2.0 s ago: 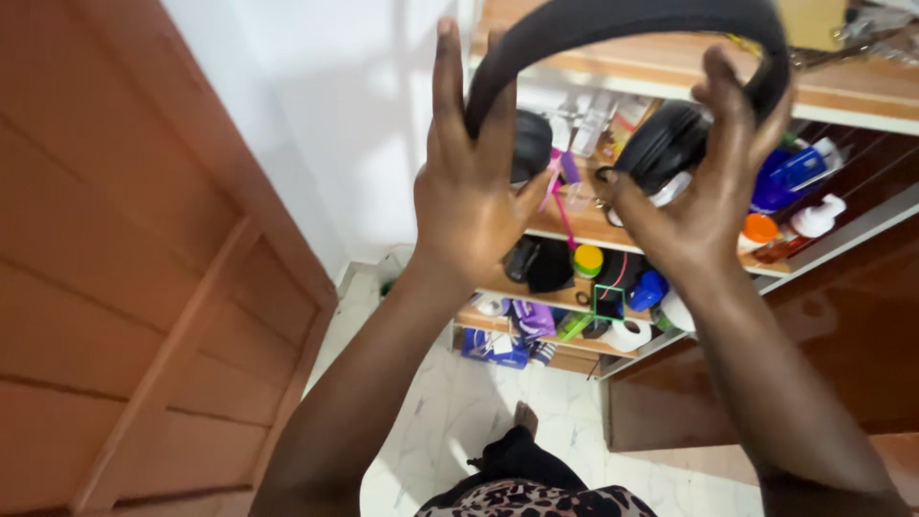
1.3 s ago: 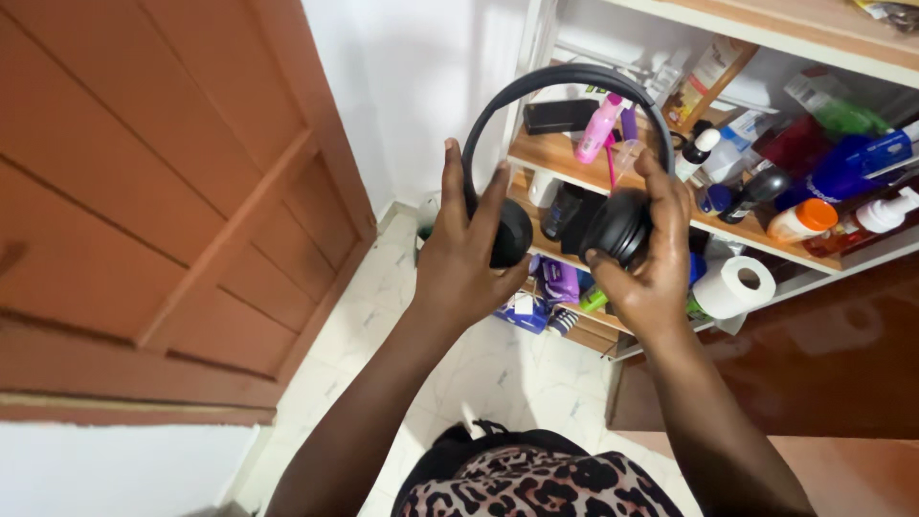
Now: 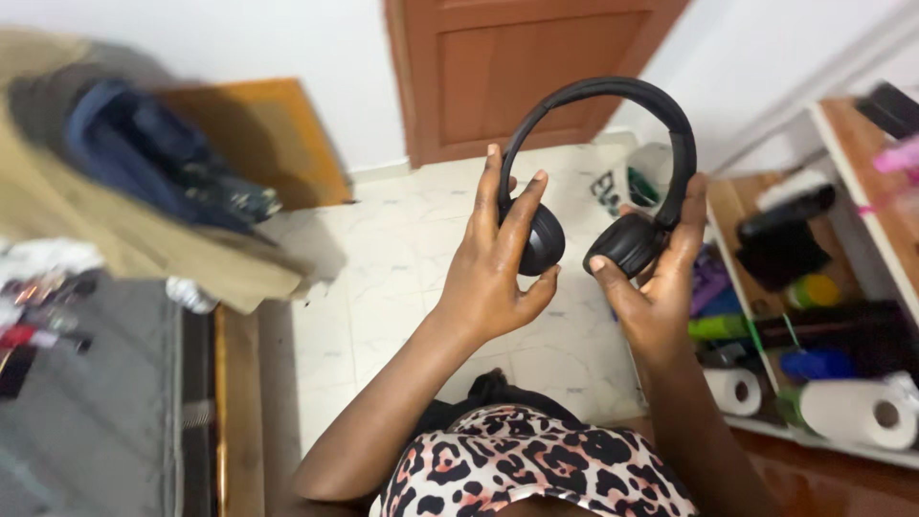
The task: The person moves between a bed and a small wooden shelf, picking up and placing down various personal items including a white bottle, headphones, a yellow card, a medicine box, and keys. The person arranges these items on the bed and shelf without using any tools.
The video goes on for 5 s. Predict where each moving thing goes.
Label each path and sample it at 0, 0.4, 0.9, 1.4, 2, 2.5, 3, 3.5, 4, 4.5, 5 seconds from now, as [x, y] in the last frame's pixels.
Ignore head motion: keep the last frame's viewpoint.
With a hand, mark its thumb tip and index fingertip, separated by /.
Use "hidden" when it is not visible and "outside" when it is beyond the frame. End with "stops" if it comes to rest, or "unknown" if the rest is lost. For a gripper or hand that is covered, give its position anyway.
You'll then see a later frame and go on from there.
black headphones: [597, 172] [311, 254] [101, 426] [27, 492] outside outside outside outside outside outside outside
left hand: [553, 270]/[541, 178] [325, 353]/[241, 282] [154, 499]/[9, 490] outside outside outside outside outside outside outside outside
right hand: [594, 266]/[696, 183] [375, 312]/[413, 210] [199, 442]/[185, 338] [123, 479]/[74, 394] [82, 474]/[5, 427] [69, 496]/outside outside outside outside outside outside

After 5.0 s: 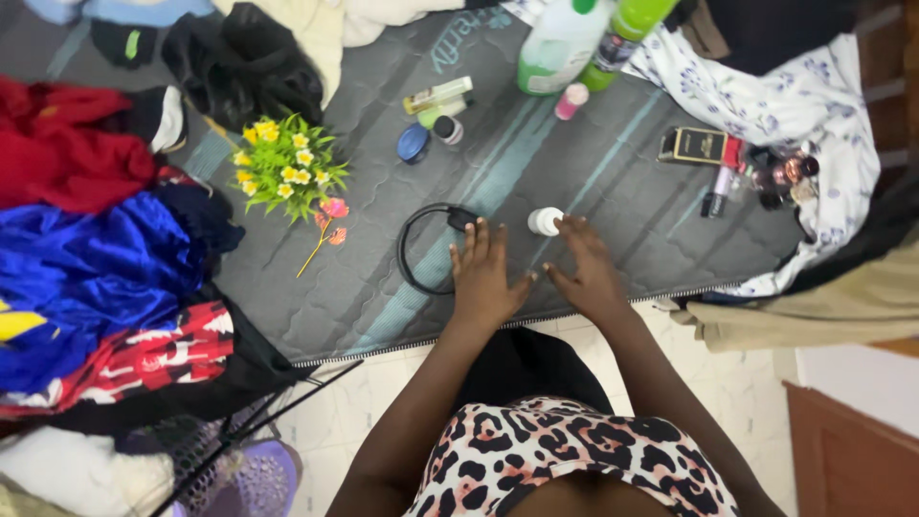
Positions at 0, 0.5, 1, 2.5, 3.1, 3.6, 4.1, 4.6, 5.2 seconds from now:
left hand: [532, 278]/[499, 227] [614, 363]/[598, 278] [710, 499]/[742, 411] outside outside outside outside outside outside
right hand: [548, 267]/[559, 220] [620, 350]/[661, 293] [713, 496]/[792, 466] outside outside outside outside outside outside

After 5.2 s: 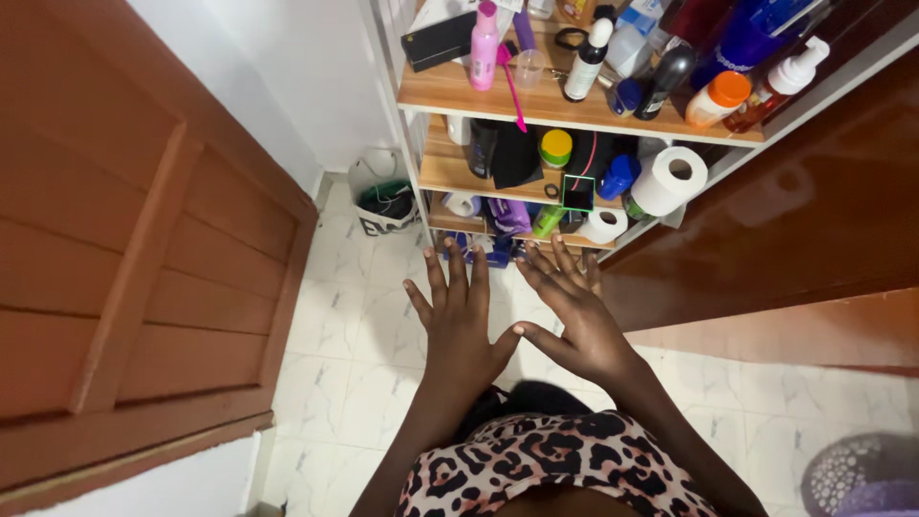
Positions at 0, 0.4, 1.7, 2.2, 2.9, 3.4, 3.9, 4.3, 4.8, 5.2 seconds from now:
left hand: [526, 323]/[475, 249] [542, 251]/[500, 173] outside outside outside outside outside outside outside outside
right hand: [514, 328]/[521, 261] [527, 256]/[542, 187] outside outside outside outside outside outside outside outside

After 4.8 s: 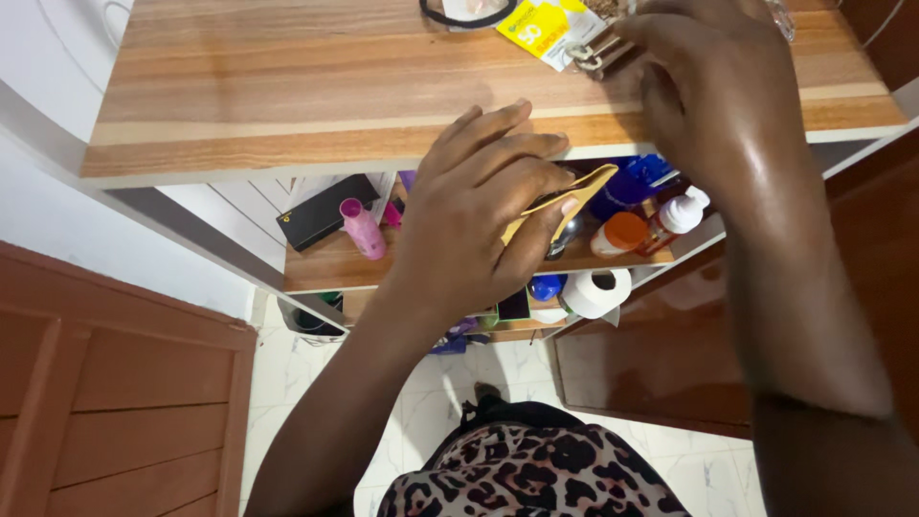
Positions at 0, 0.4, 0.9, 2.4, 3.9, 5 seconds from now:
small yellow-brown envelope: [563, 203] [561, 203] [529, 236] [413, 431] outside outside
thin brown makeup pencil: [617, 59] [603, 70] [596, 137] hidden hidden hidden
left hand: [560, 206]/[561, 185] [557, 208]/[559, 187] [524, 238]/[529, 215] [389, 453]/[396, 435] outside outside
right hand: [659, 77]/[631, 42] [619, 75]/[619, 71] [614, 108]/[604, 96] [507, 367]/[455, 364] outside outside

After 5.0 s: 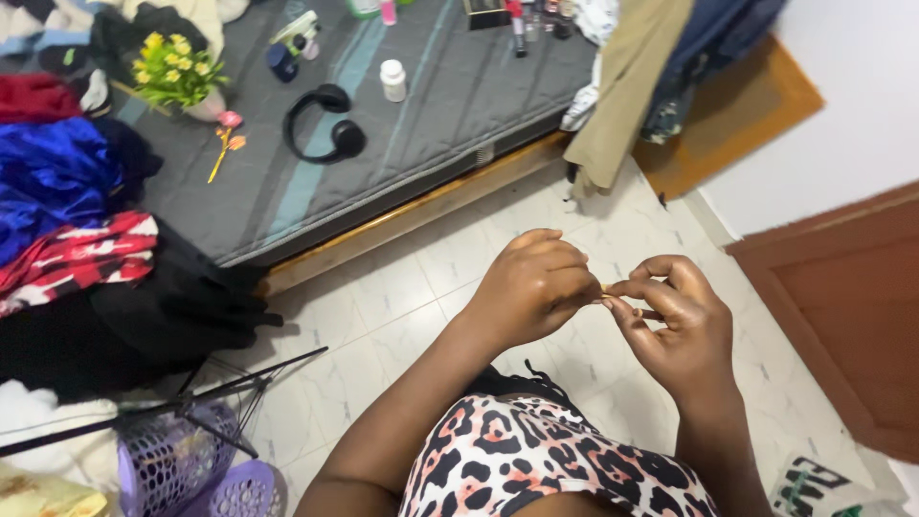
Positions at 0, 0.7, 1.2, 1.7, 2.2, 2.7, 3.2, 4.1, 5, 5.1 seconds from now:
small yellow-brown envelope: [603, 296] [427, 226] [450, 146] [455, 107] [436, 114] [424, 101] [412, 71] [421, 95] stops
thin brown makeup pencil: hidden [468, 221] [479, 121] [488, 78] [448, 80] [440, 92] [442, 71] [492, 109] [469, 97] [466, 93]
left hand: [592, 301]/[590, 289] [413, 222]/[404, 199] [431, 129]/[426, 120] [437, 84]/[430, 76] [421, 101]/[417, 102] [407, 99]/[400, 86] [404, 86]/[397, 74] [457, 110]/[457, 86] [459, 122]/[459, 102] [458, 115]/[458, 90]
right hand: [606, 300]/[610, 283] [437, 215]/[435, 208] [448, 121]/[447, 111] [465, 76]/[464, 70] [435, 84]/[438, 74] [437, 97]/[441, 95] [435, 67]/[441, 73] [522, 115]/[519, 117] [477, 118]/[484, 112] [475, 118]/[482, 110]

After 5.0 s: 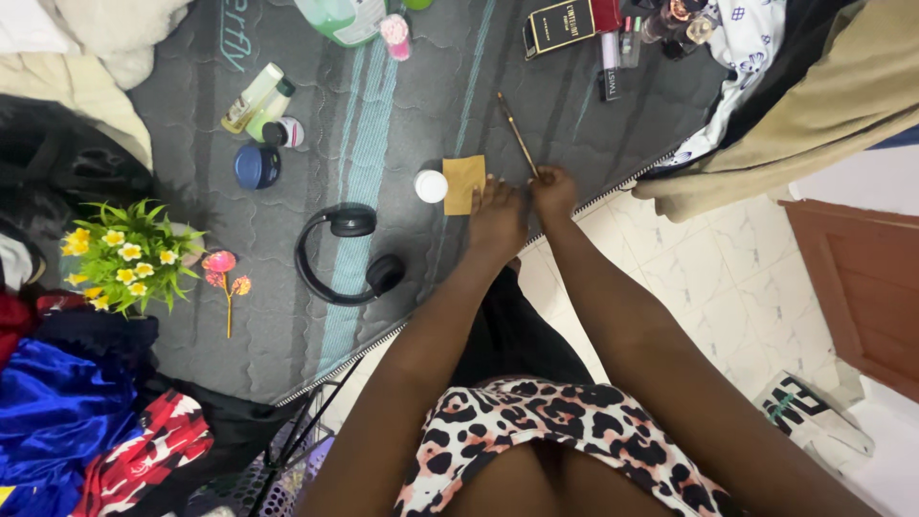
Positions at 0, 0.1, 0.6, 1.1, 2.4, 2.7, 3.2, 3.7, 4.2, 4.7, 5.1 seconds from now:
left hand: [520, 224]/[518, 190] [521, 221]/[517, 181] [524, 236]/[511, 189] [538, 285]/[534, 223] outside outside unknown
right hand: [533, 176]/[541, 164] [533, 184]/[541, 169] [528, 227]/[559, 192] [577, 297]/[610, 261] outside outside outside outside outside outside outside

